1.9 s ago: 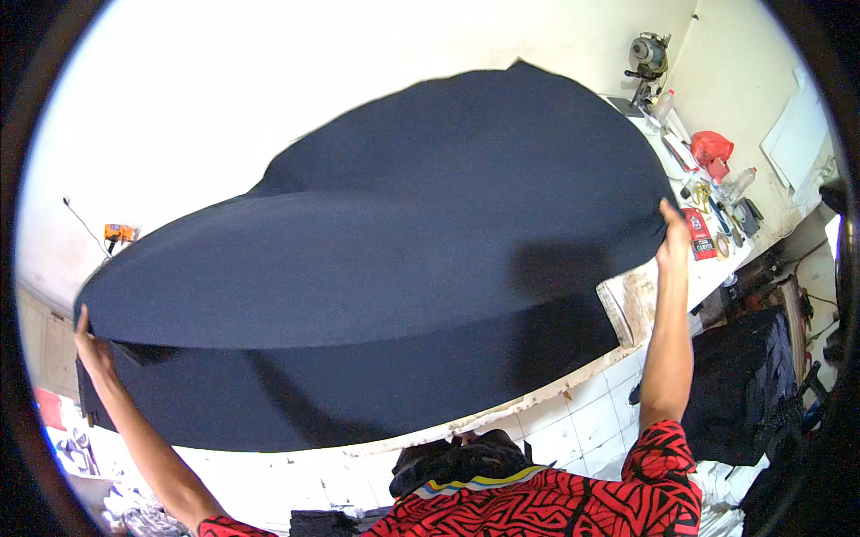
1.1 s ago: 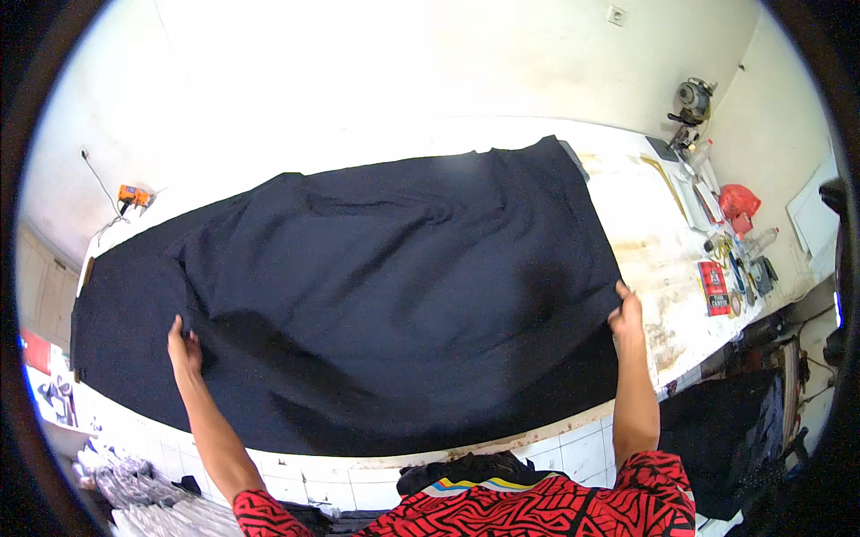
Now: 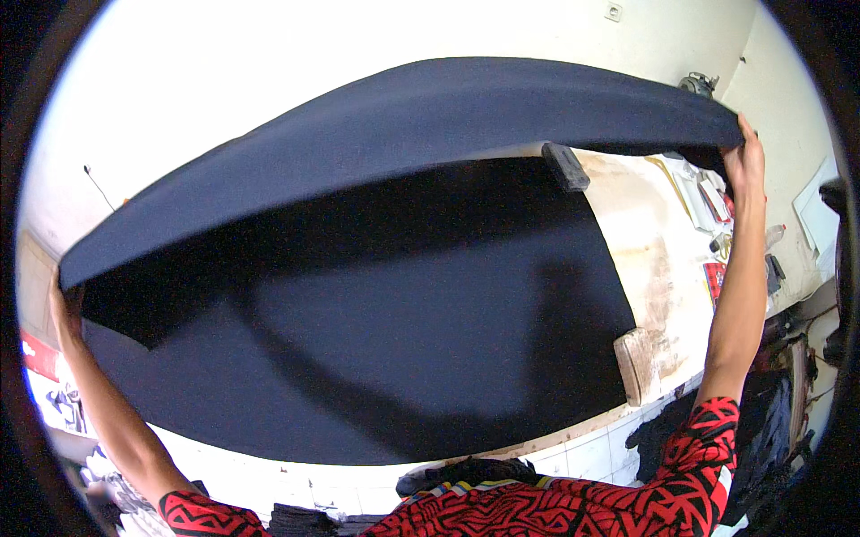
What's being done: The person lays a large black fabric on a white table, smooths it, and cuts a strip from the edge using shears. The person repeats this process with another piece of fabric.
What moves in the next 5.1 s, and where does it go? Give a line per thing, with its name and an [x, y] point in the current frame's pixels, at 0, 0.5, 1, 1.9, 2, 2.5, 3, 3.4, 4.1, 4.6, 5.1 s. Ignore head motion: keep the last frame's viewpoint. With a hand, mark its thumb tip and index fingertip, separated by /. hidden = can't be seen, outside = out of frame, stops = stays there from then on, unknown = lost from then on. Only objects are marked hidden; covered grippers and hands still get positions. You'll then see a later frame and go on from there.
large black fabric sheet: [390, 128] [393, 307] [405, 306] [413, 277] [404, 282] [395, 284] [387, 281] [391, 288] [432, 271] [495, 289] [468, 296]
blue-gray wrapped weight block: [566, 166] [566, 166] [566, 166] [566, 166] [566, 166] [566, 166] [562, 165] [601, 167] stops
left hand: [54, 263]/[63, 256] [149, 403]/[161, 400] [215, 425]/[213, 431] [430, 399]/[414, 405] [431, 403]/[414, 411] [430, 407]/[411, 427] [428, 410]/[414, 425] [431, 412]/[417, 426] [463, 353]/[457, 367] [648, 382]/[646, 362] [393, 416]/[393, 408]
right hand: [738, 115]/[725, 107] [638, 353]/[632, 352] [616, 380]/[615, 377] [638, 313]/[652, 295] [607, 324]/[612, 302] [587, 273]/[587, 254] [548, 172]/[564, 155] [581, 170]/[586, 153] [606, 242]/[611, 229] [608, 402]/[606, 382] [660, 302]/[646, 308]

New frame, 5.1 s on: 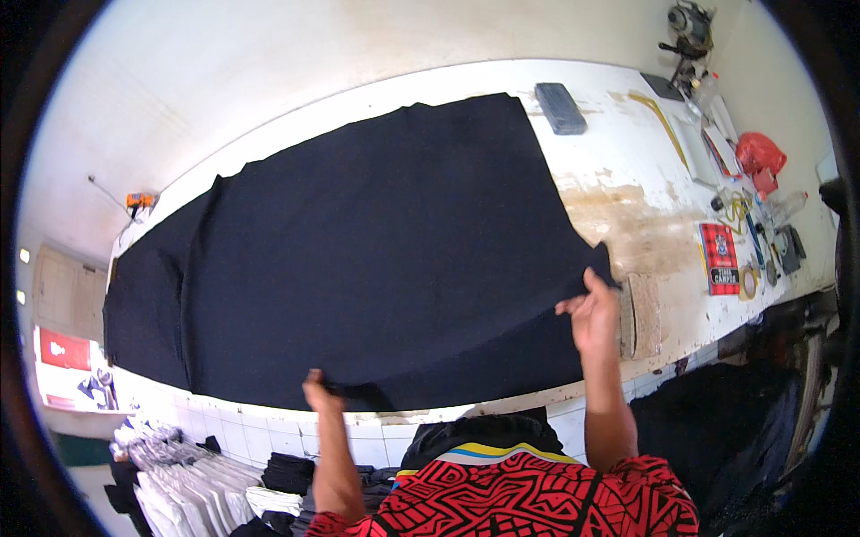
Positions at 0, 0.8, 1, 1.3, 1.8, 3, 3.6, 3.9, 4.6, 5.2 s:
large black fabric sheet: [356, 255] [299, 72] [302, 69] [336, 233] [362, 267] [364, 287] [358, 299] [357, 294] [355, 305] [376, 295]
left hand: [317, 367]/[323, 359] [71, 220]/[79, 211] [82, 261]/[83, 247] [129, 340]/[137, 331] [248, 371]/[254, 379] [250, 377]/[255, 383] [237, 383]/[229, 378] [260, 387]/[249, 382] [256, 387]/[246, 380] [265, 386]/[259, 387]
right hand: [594, 270]/[578, 274] outside outside [718, 211]/[695, 186] [577, 339]/[573, 345] [593, 336]/[592, 334] [616, 337]/[613, 334] [599, 346]/[596, 343] [604, 344]/[602, 344] [604, 345]/[606, 349]

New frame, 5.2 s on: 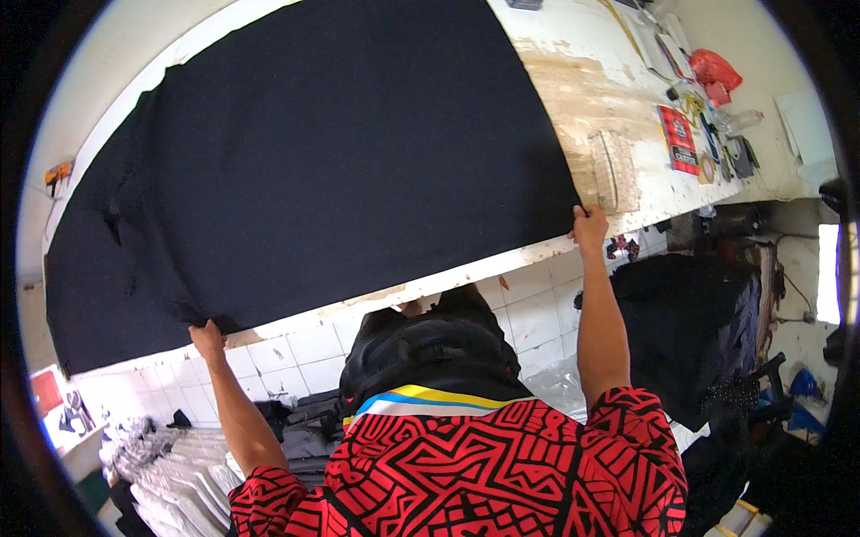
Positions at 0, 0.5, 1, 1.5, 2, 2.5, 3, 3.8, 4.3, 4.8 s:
large black fabric sheet: [322, 161] [320, 159] [244, 199] [238, 218] [261, 179] [343, 116] [323, 93] [311, 88] [311, 90] [311, 113]
beige brick weight: [614, 170] [614, 170] [614, 170] [614, 170] [614, 170] [608, 167] [548, 174] stops
left hand: [208, 318]/[202, 323] [205, 320]/[197, 326] [173, 316]/[179, 324] [189, 320]/[194, 328] [196, 314]/[175, 331] [413, 247]/[403, 216] [404, 157]/[388, 135] [309, 48]/[297, 41] [296, 23]/[286, 17] [354, 32]/[341, 24]
right hand: [578, 205]/[579, 210] [578, 213]/[584, 216] [551, 177]/[559, 162] [534, 180]/[544, 158] [495, 206]/[497, 176] [596, 177]/[627, 155] [531, 208]/[565, 169] outside outside outside

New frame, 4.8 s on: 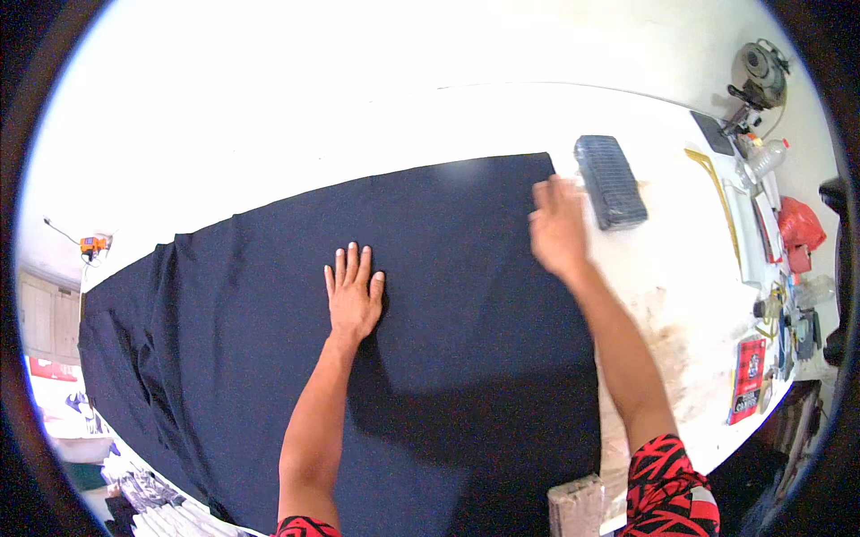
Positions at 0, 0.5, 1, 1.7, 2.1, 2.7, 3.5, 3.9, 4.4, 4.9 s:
large black fabric sheet: [336, 342] [336, 342] [336, 342] [336, 342] [336, 342] [336, 342] [336, 342] [336, 342] [136, 347] [96, 369]
blue-gray wrapped weight block: [610, 181] [610, 181] [610, 181] [538, 174] [536, 182] stops
left hand: [379, 274]/[363, 248] [404, 317]/[387, 291] [569, 418]/[567, 381] [524, 420]/[520, 394] [328, 520]/[304, 507] outside/[283, 533] [181, 511]/[184, 507] [142, 475]/[144, 472] [105, 410]/[108, 407] [86, 385]/[94, 384]
right hand: [533, 212]/[540, 183] [565, 275]/[575, 246] [610, 284]/[632, 257] [520, 199]/[546, 165] [538, 320]/[548, 290] [247, 500]/[235, 480] [153, 461]/[140, 443] [120, 378]/[121, 380] [120, 374]/[126, 374] [70, 381]/[73, 376]

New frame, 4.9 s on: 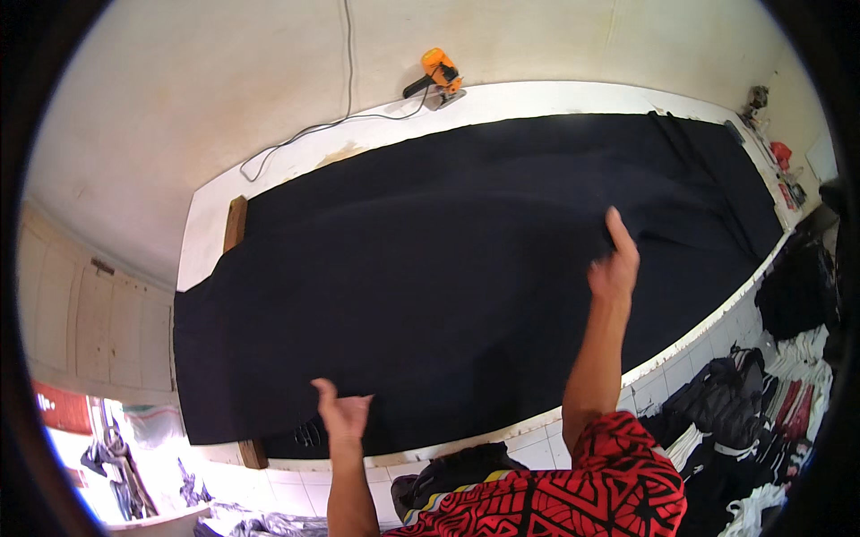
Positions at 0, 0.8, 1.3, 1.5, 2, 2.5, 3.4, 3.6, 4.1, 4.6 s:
large black fabric sheet: [470, 275] [361, 136] [235, 280] [268, 305] [288, 352] [255, 337] [273, 306] [266, 297] [258, 305] [231, 304]
left hand: [316, 379]/[340, 372] [74, 216]/[85, 212] [51, 365]/[56, 349] [106, 398]/[111, 385] [209, 439]/[215, 434] [174, 414]/[176, 409] [203, 239]/[201, 223] [199, 235]/[202, 230] [168, 147]/[178, 145] [159, 157]/[167, 152]
right hand: [616, 216]/[604, 212] [639, 45]/[628, 46] [723, 221]/[710, 195] [548, 386]/[541, 339] [244, 462]/[245, 455] [206, 423]/[212, 418] [232, 459]/[236, 460] [228, 459]/[225, 456] [157, 462]/[161, 454] [158, 484]/[162, 479]

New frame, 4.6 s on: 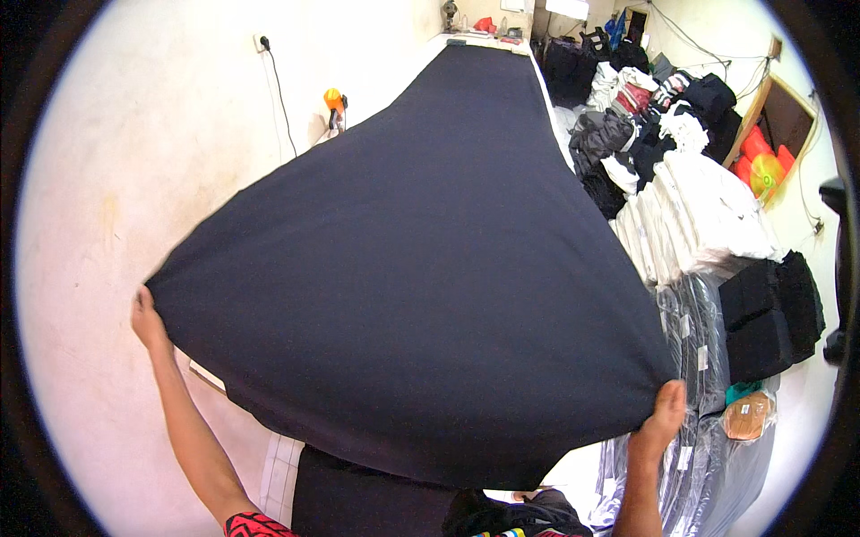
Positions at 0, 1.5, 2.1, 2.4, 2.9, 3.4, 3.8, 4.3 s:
large black fabric sheet: [430, 255] [419, 284] [416, 289] [403, 288] [406, 296] [451, 286] [463, 287] [472, 302]
long wooden bar: [583, 336] [583, 336] [583, 336] [583, 336] [583, 336] [583, 336] [583, 336] [572, 370]
left hand: [149, 286]/[149, 288] [212, 332]/[210, 335] [219, 359]/[218, 363] [235, 374]/[236, 383] [234, 395]/[226, 396] [376, 426]/[365, 420] [539, 470]/[536, 457] [547, 462]/[549, 455]
right hand: [668, 380]/[655, 395] [591, 405]/[587, 422] [579, 425]/[579, 438] [572, 427]/[572, 437] [565, 449]/[569, 451] [548, 433]/[550, 430] [557, 419]/[541, 407] [529, 366]/[522, 341]

